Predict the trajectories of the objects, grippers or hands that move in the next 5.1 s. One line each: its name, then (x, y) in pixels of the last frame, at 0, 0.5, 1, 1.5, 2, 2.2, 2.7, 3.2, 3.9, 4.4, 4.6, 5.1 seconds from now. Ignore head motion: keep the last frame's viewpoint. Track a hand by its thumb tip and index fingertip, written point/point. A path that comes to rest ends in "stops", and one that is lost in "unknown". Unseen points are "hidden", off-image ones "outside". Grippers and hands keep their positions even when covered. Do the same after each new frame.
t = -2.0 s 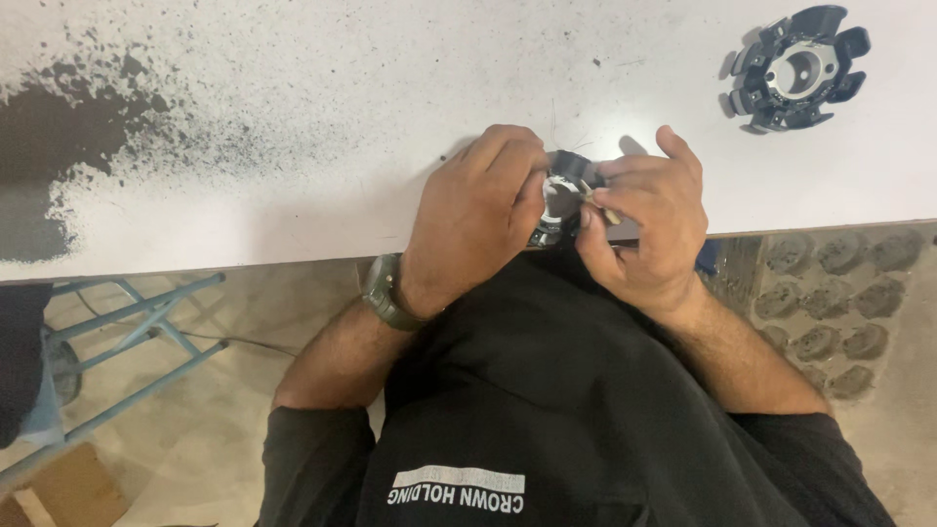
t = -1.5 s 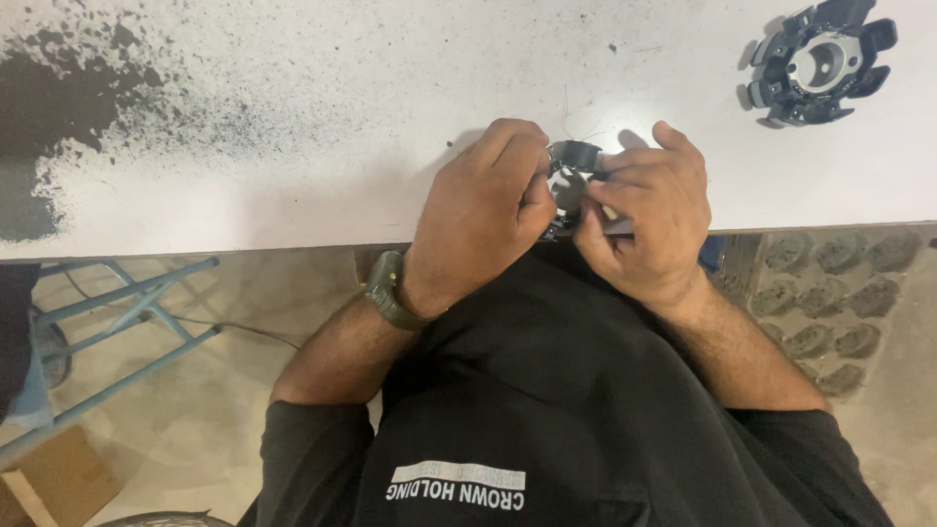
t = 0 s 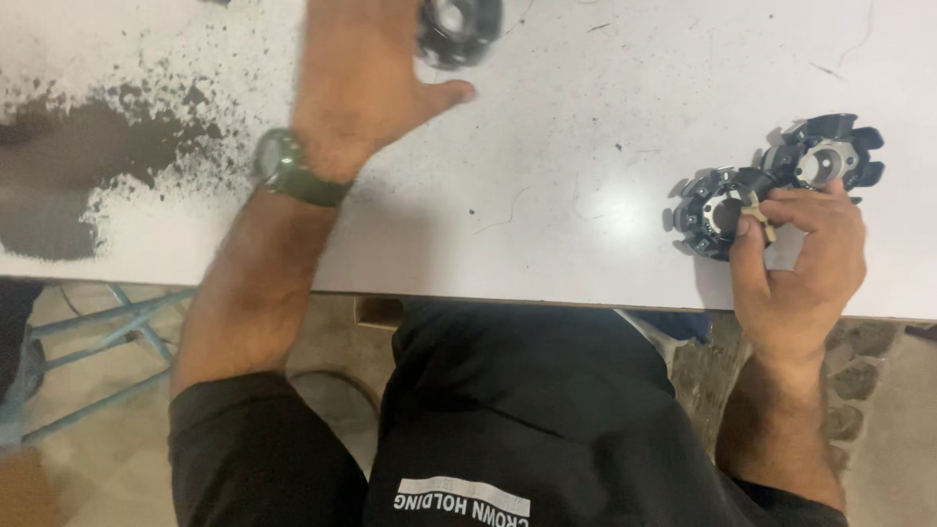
small knife with taped handle: (758, 215) (766, 219) (632, 251) (584, 241) (587, 266) (586, 275) (586, 272) (584, 268) (583, 272) (583, 275) (588, 277) (597, 254)
black stator with metal hub: (451, 19) (541, 255) (541, 249) (533, 247) (543, 250) (541, 251) (544, 250) (546, 249) (544, 250) (547, 250) (538, 255) (539, 256)
left hand: (471, 88)/outside (545, 315)/(580, 193) (570, 256)/(537, 229) (519, 251)/(515, 230) (547, 253)/(541, 235) (546, 253)/(543, 240) (548, 256)/(540, 250) (552, 250)/(538, 247) (543, 247)/(537, 236) (543, 246)/(538, 237) (539, 246)/(528, 231) (534, 237)/(532, 225)
right hand: (757, 226)/(770, 226) (763, 238)/(776, 234) (629, 256)/(646, 251) (577, 243)/(590, 233) (580, 266)/(594, 256) (576, 270)/(588, 258) (572, 270)/(581, 256) (573, 263)/(583, 254) (572, 264)/(580, 258) (574, 265)/(576, 256) (576, 270)/(584, 261) (580, 248)/(591, 237)

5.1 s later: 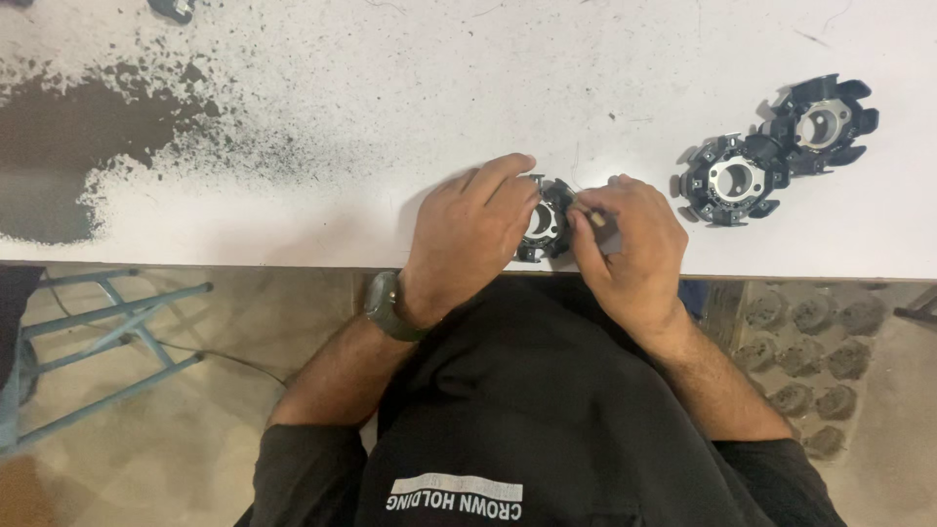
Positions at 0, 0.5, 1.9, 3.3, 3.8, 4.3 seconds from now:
small knife with taped handle: (593, 215) (592, 219) (569, 234) (906, 233) outside (870, 179)
black stator with metal hub: (536, 220) (536, 219) (541, 224) (834, 136) outside hidden
left hand: (531, 202)/(529, 189) (529, 205)/(530, 186) (522, 221)/(516, 213) (793, 210)/(879, 85) outside (571, 199)/(558, 127)
right hand: (576, 211)/(586, 198) (572, 212)/(585, 201) (559, 230)/(562, 217) (903, 236)/outside outside (873, 191)/(883, 186)

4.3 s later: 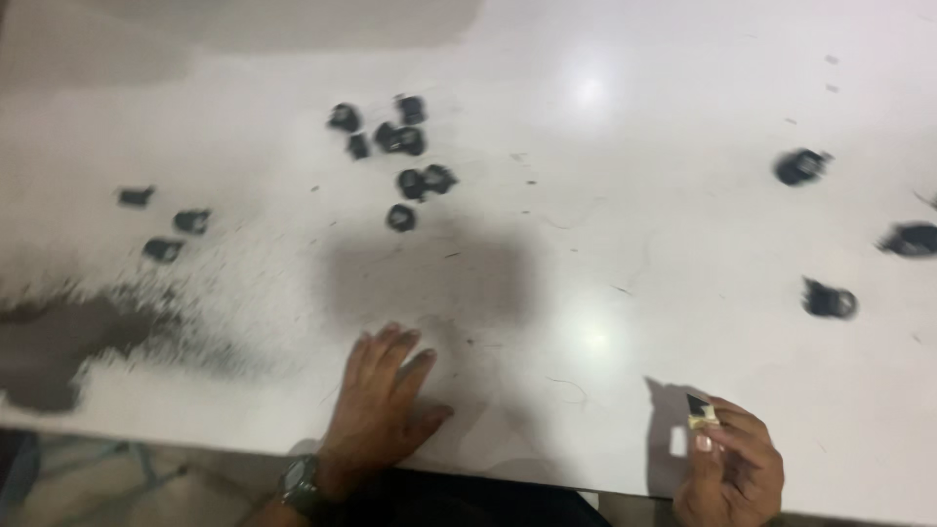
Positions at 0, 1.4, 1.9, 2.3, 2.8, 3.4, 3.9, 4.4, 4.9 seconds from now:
small knife with taped handle: (703, 417) (265, 468) (567, 412) (533, 415) (521, 419) (476, 422) (486, 427) (471, 487) (469, 489)
small black coil: hidden hidden hidden hidden (391, 435) (442, 451) (457, 445) stops
left hand: (447, 415)/(433, 354) (315, 285)/(319, 257) (382, 367)/(385, 324) (370, 407)/(387, 381) (394, 451)/(381, 427) (391, 484)/(408, 451) (432, 462)/(429, 452) (438, 469)/(433, 455) (438, 469)/(435, 461)
right hand: (707, 429)/(712, 427) outside/(262, 488) (560, 419)/(580, 405) (533, 422)/(543, 409) (528, 439)/(511, 432) (458, 462)/(462, 436) (460, 459)/(475, 440) (469, 481)/(476, 482) (465, 475)/(464, 479)

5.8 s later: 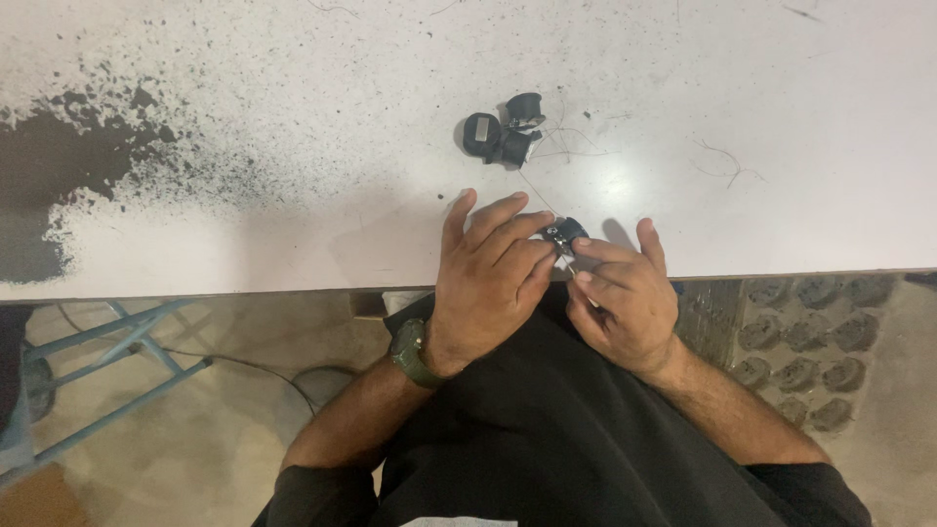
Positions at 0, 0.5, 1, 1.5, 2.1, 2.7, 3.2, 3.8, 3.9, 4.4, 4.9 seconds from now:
small knife with taped handle: (580, 284) (583, 239) (586, 191) (594, 208) (600, 209) (595, 211) (593, 219) (595, 220) (597, 220) (601, 218) (641, 249)
small black coil: (567, 234) (562, 228) (529, 213) (570, 235) (581, 249) (575, 247) (578, 251) (578, 251) (578, 251) (580, 251) (583, 244)
left hand: (552, 258)/(545, 250) (544, 258)/(543, 249) (538, 238)/(533, 184) (543, 268)/(530, 226) (555, 251)/(557, 238) (553, 280)/(542, 239) (554, 255)/(554, 253) (548, 257)/(548, 256) (544, 256)/(543, 255) (565, 251)/(558, 240) (563, 258)/(552, 251)
right hand: (574, 280)/(584, 279) (576, 269)/(577, 267) (572, 253)/(574, 213) (570, 260)/(587, 226) (581, 268)/(591, 231) (557, 269)/(585, 229) (565, 270)/(584, 235) (564, 269)/(585, 237) (562, 267)/(585, 238) (574, 266)/(589, 236) (615, 270)/(621, 255)

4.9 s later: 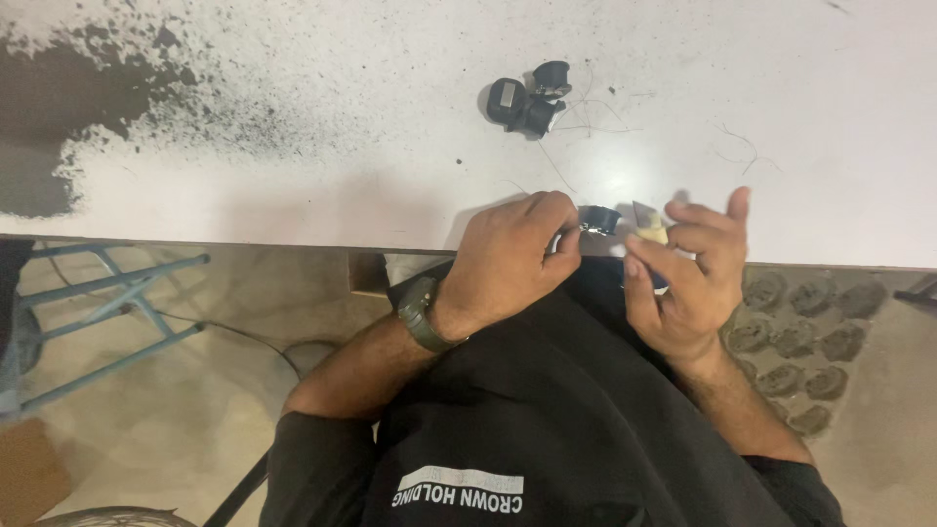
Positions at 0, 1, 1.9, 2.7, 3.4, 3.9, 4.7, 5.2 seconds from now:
small knife with taped handle: (651, 230) (618, 269) (685, 187) (613, 185) (601, 197) (587, 259) (581, 262) (571, 256)
small black coil: (596, 220) (598, 224) (721, 81) stops
small black coil: (539, 116) (539, 116) (545, 113) (581, 210) (570, 215) stops
left hand: (574, 233)/(565, 225) (581, 242)/(568, 234) (566, 132)/(536, 91) (558, 233)/(565, 181) (552, 236)/(556, 224) (548, 237)/(549, 227) stops
right hand: (623, 250)/(632, 234) (609, 256)/(615, 251) (688, 217)/(688, 207) (580, 238)/(602, 205) (564, 239)/(588, 210) (577, 256)/(591, 250) (573, 256)/(584, 253) (570, 257)/(579, 259)

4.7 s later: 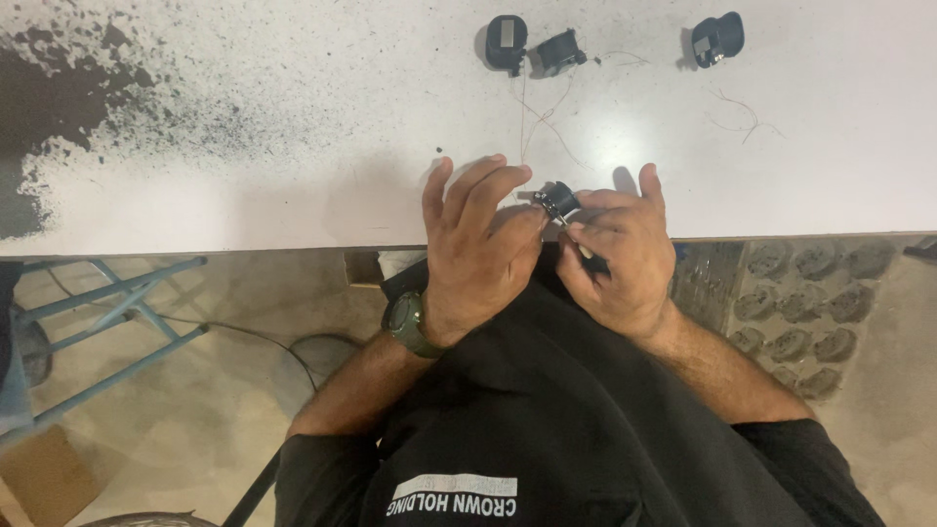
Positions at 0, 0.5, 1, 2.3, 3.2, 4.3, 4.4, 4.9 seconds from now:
small knife with taped handle: (577, 243) (566, 237) (599, 214) (589, 182) (584, 232) (602, 156) (606, 160) (606, 171)
small black coil: (558, 201) (555, 200) (562, 197) (563, 210) (572, 211) (799, 60) stops
small black coil: (559, 51) (559, 51) (559, 51) (559, 51) (559, 51) (571, 191) (575, 192) (568, 198)
left hand: (536, 217)/(537, 217) (537, 218)/(536, 214) (524, 223)/(522, 205) (538, 212)/(533, 198) (554, 230)/(539, 224) (550, 210)/(562, 182) (557, 210)/(568, 191) (528, 245)/(518, 227)
right hand: (568, 237)/(579, 233) (565, 239)/(574, 241) (588, 232)/(579, 221) (557, 231)/(571, 196) (578, 244)/(586, 241) (565, 213)/(581, 174) (571, 211)/(588, 178) (565, 220)/(596, 188)

